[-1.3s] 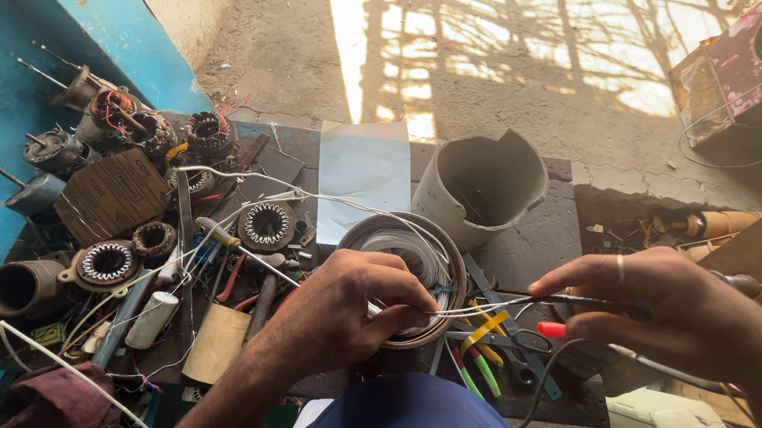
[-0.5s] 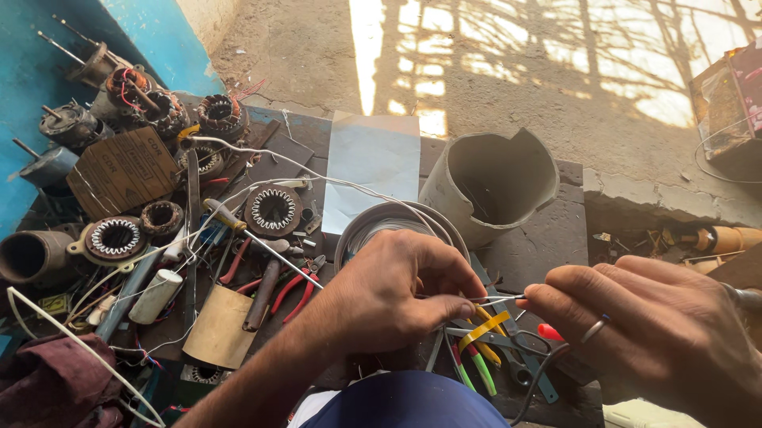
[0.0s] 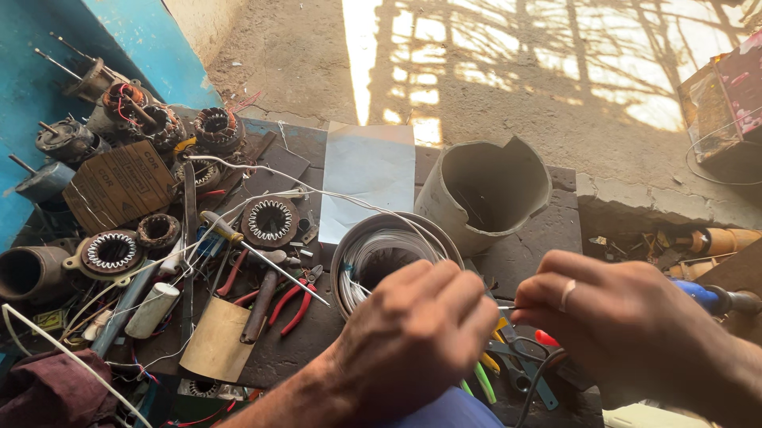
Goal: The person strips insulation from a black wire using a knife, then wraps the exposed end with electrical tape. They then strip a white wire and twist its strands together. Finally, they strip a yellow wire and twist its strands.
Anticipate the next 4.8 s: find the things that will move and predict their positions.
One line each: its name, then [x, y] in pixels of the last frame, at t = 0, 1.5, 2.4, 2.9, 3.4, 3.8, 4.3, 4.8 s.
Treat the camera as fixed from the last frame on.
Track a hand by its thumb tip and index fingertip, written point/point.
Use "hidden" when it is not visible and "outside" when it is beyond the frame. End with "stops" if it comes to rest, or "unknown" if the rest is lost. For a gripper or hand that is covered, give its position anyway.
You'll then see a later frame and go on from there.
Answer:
grey cable with black, yellow and red leads: [542, 371] [541, 366] [536, 368] [534, 363] [525, 373] [522, 381] [524, 388] [536, 379]
left hand: [474, 323]/[464, 320] [350, 278]/[358, 285] [359, 339]/[362, 318] [387, 318]/[394, 315] [364, 292]/[376, 281] [368, 275]/[377, 281] [358, 263]/[368, 272] [349, 307]/[386, 285]
right hand: [532, 330]/[528, 304] [528, 331]/[531, 319] [505, 336]/[506, 323] [507, 332]/[512, 320] [477, 325]/[484, 312] [469, 347]/[482, 338] [475, 345]/[480, 335] [483, 328]/[476, 317]

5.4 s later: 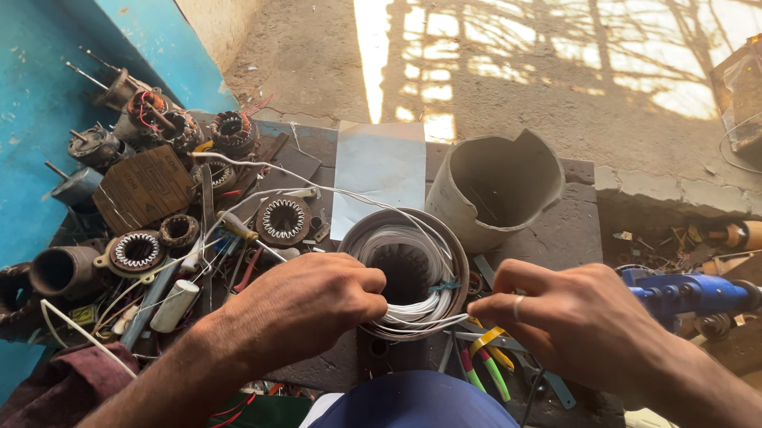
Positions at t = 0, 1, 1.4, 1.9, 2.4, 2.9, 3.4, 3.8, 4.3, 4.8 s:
round motor stator with white wire windings: [404, 273] [405, 264] [396, 270] [406, 274] [373, 281] [367, 278] [369, 278] [372, 278] [371, 274] [370, 272]
grey cable with black, yellow and red leads: [536, 383] [612, 359] [583, 369] [583, 369] [583, 369] [448, 351] [447, 374] [434, 406] [413, 347] outside
left hand: [356, 306]/[365, 317] [448, 358]/[427, 283] [463, 326]/[418, 304] [472, 331]/[421, 317] [394, 368]/[342, 332] [395, 357]/[338, 333] [398, 365]/[343, 333] [396, 362]/[347, 333] [392, 327]/[354, 324] [391, 324]/[351, 326]
right hand: [492, 329]/[477, 314] [495, 304]/[480, 289] [495, 243]/[465, 244] [447, 194]/[388, 224] [445, 295]/[430, 254] [477, 386]/[472, 344] [485, 380]/[503, 400] [455, 415]/[463, 412] [453, 345]/[434, 324] [462, 369]/[477, 396]

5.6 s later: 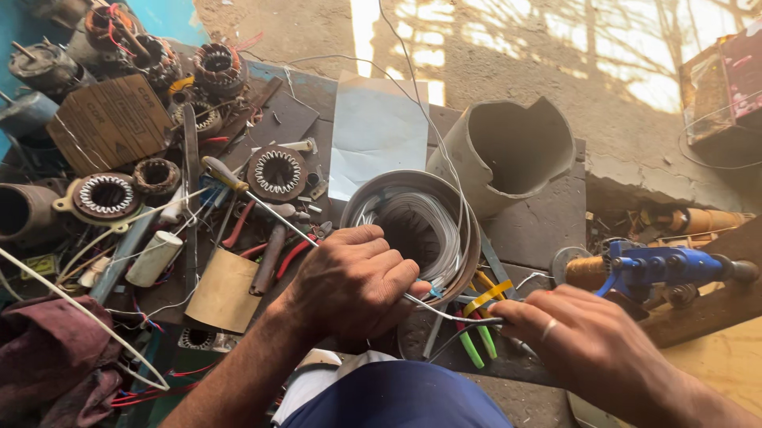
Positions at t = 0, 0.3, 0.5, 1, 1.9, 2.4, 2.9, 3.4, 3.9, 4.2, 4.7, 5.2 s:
round motor stator with white wire windings: [411, 233] [412, 235] [415, 235] [413, 237] [426, 251] [422, 254] [427, 255] [431, 253] [430, 252] [432, 245] [432, 245] [409, 244]
grey cable with black, yellow and red leads: [500, 327] [503, 336] [506, 341] [566, 318] [575, 182] [595, 182] [608, 191] [602, 186] [592, 186] [593, 182] [579, 188] [532, 216]
left hand: [424, 285]/[387, 292] [426, 283]/[388, 292] [428, 285]/[388, 290] [424, 327]/[413, 269] [385, 236]/[357, 216] [373, 235]/[363, 205] [374, 244]/[371, 203] [375, 230]/[376, 199] [373, 222]/[377, 198] [371, 216]/[370, 192] [427, 303]/[415, 260] [428, 341]/[432, 300]
right hand: [516, 331]/[503, 304] [520, 349]/[515, 317] [526, 360]/[516, 338] [601, 316]/[580, 299] [543, 221]/[562, 196] [560, 232]/[579, 214] [561, 246]/[576, 226] [551, 249]/[566, 229] [551, 256]/[561, 236] [556, 258]/[563, 235] [556, 255]/[557, 236] [568, 242]/[547, 233]

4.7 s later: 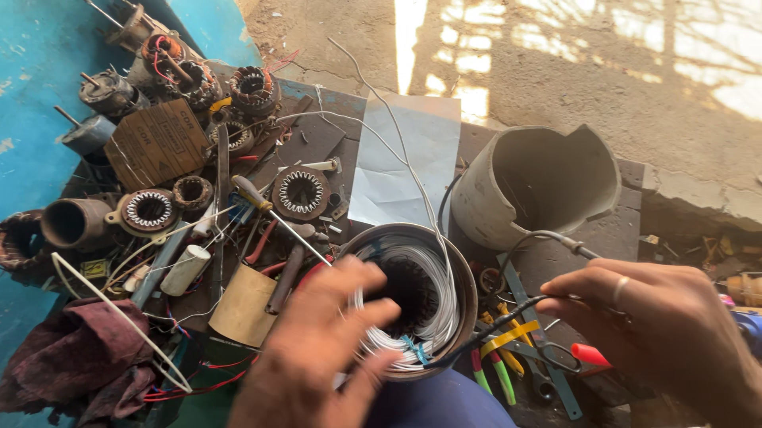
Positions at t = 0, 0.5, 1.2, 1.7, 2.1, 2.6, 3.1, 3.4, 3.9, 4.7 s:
round motor stator with white wire windings: [405, 297] [391, 289] [385, 294] [411, 281] [398, 267] [395, 271] [398, 278] stops
grey cable with black, yellow and red leads: [577, 247] [534, 264] [526, 279] [526, 279] [526, 279] [529, 388] [554, 390] [520, 387] [511, 362] [548, 332]
left hand: [391, 361]/[384, 314] [400, 394]/[405, 353] [454, 354]/[401, 342] [418, 365]/[371, 330] [418, 353]/[374, 313] [420, 358]/[375, 311] [406, 375]/[391, 312] [389, 363]/[412, 333] [456, 401]/[425, 335] [439, 342]/[437, 325]
right hand: [550, 317]/[553, 295] [575, 297]/[554, 282] [390, 194]/[361, 231] [458, 236]/[422, 216] [529, 402]/[515, 357] outside outside/[523, 348] [562, 417]/[522, 377] [529, 386]/[534, 372] [531, 345]/[522, 314]

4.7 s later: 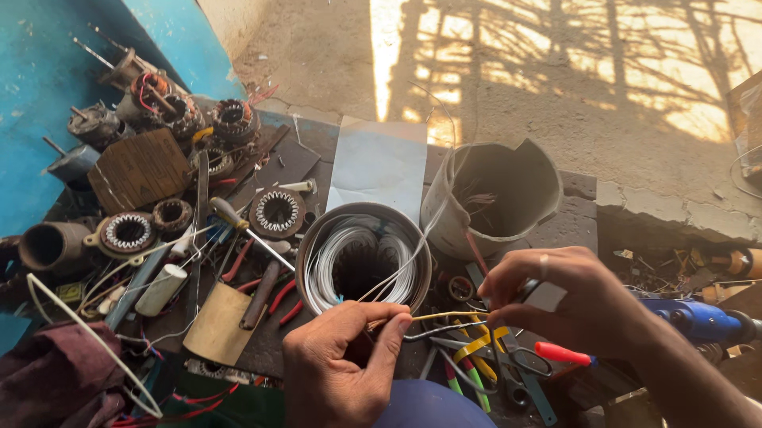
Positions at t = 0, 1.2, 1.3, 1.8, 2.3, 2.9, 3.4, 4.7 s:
grey cable with black, yellow and red leads: [500, 303] [503, 301] [506, 303] [492, 305] [492, 306] [530, 291] [521, 290] [520, 276]
left hand: [404, 318]/[403, 304] [413, 326]/[398, 310] [415, 324]/[400, 308] [413, 326]/[390, 314] [367, 300]/[367, 279] [348, 281]/[344, 277] [347, 242]/[357, 238] [362, 243]/[365, 193]
right hand: [490, 320]/[480, 292] [525, 327]/[506, 305] [544, 315]/[532, 305] [477, 317]/[470, 310] [488, 321]/[487, 311] [504, 311]/[509, 311] [502, 261]/[473, 245] [565, 237]/[505, 181]

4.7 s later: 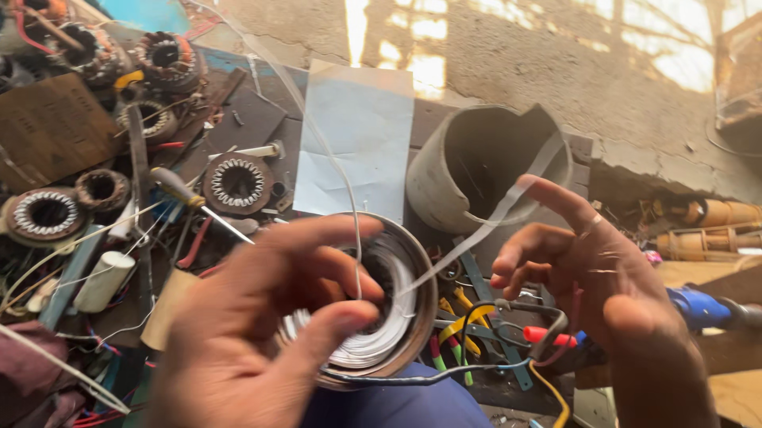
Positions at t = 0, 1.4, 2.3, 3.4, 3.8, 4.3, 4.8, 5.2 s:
grey cable with black, yellow and red leads: [550, 333] [568, 365] [577, 378] [574, 357] [578, 348] [608, 365] [669, 357] [649, 357]
left hand: [353, 314]/[354, 242] [456, 338]/[446, 324] [451, 356]/[443, 339] [455, 350]/[457, 341] [464, 352]/[461, 334] [521, 371]/[531, 358] [567, 354]/[580, 344] outside
right hand: [623, 302]/[528, 195] [531, 358]/[546, 338] [521, 381]/[520, 329] [501, 341]/[508, 327] [505, 338]/[510, 324] [538, 356]/[535, 328] [600, 299]/[580, 298] [470, 363]/[473, 329]

